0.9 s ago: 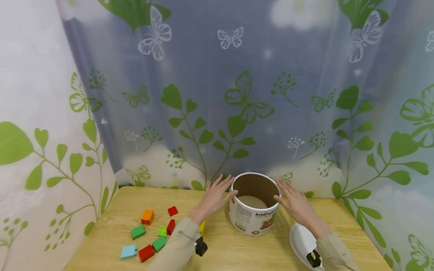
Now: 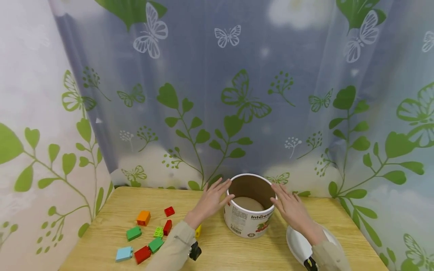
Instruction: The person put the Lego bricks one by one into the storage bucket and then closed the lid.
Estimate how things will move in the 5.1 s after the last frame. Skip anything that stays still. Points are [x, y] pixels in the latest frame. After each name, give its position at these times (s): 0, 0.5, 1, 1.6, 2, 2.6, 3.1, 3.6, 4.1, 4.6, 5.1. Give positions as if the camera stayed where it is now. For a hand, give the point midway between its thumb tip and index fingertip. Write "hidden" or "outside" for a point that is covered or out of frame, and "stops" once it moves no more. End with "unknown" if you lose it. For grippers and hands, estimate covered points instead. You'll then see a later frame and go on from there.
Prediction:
white storage bucket: [250, 206] [246, 211] [244, 217] [242, 226] [239, 230] stops
red square Lego brick: [182, 258] [182, 258] [182, 258] [182, 258] [182, 258] [182, 258] [182, 258] [182, 258] [182, 258] [180, 254] [184, 245]
left hand: [232, 186] [228, 190] [225, 195] [221, 203] [219, 207] [219, 208] [216, 209] [196, 207] [190, 233] [186, 247] [191, 238]
right hand: [269, 189] [266, 193] [264, 198] [263, 207] [262, 212] stops

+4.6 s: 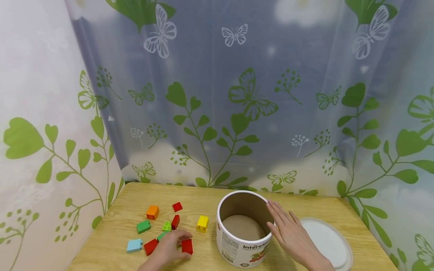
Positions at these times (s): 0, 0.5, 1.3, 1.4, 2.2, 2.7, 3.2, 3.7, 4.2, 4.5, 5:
red square Lego brick: [187, 246] [191, 238] [204, 210] [207, 207] [238, 199] [249, 204] [249, 208] [234, 222] stops
left hand: [193, 241] [198, 233] [208, 206] [211, 203] [241, 196] [251, 201] [251, 204] [250, 195] [233, 187] [218, 189] [209, 206]

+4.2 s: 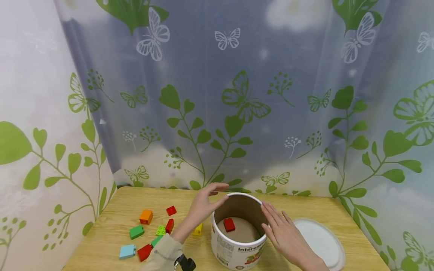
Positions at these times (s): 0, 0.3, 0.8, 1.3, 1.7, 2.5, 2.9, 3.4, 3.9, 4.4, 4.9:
yellow Lego brick: [198, 229] [198, 229] [198, 229] [197, 225] [197, 221] [201, 205] [213, 199] [235, 198] [245, 204] [238, 222] [238, 222]
left hand: [228, 189] [213, 191] [204, 209] [200, 219] [200, 216] [203, 202] [214, 197] [234, 195] [243, 201] [245, 198] [237, 191]

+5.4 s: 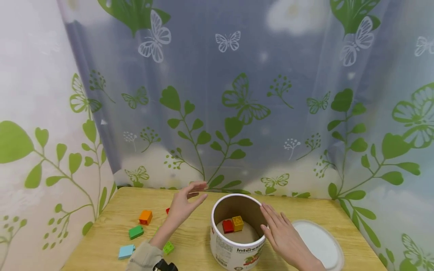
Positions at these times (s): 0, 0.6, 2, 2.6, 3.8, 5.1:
narrow red Lego brick: [169, 226] [169, 226] [175, 217] [186, 209] [234, 201] [232, 237]
left hand: [208, 187] [180, 199] [179, 212] [189, 204] [235, 197] [247, 202]

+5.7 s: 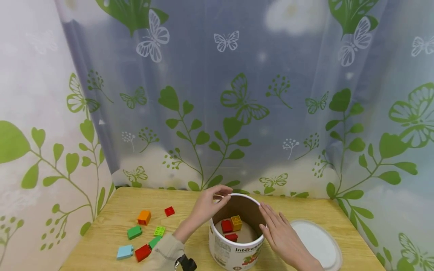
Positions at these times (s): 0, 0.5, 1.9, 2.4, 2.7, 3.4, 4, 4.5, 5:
lime green Lego brick: [166, 248] [166, 248] [166, 248] [166, 246] [168, 247] [177, 223] [191, 209] [207, 202] [226, 199]
left hand: [231, 191] [200, 193] [168, 237] [172, 241] [175, 242] [183, 218] [195, 205] [211, 198] [229, 195]

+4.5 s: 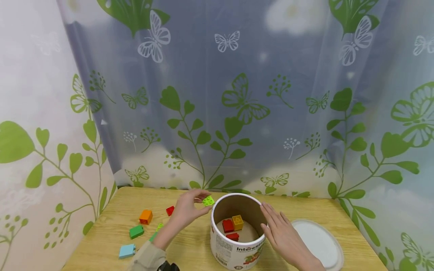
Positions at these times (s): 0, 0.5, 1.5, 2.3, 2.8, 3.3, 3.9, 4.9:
lime green Lego brick: [208, 201] [227, 198] [247, 215] [248, 232] stops
green Lego brick: [154, 237] [154, 237] [154, 237] [154, 237] [154, 237] [154, 237] [154, 237] [165, 225]
left hand: [212, 198] [230, 194] [248, 211] [235, 192] [206, 187] [182, 199] [166, 223] [171, 220]

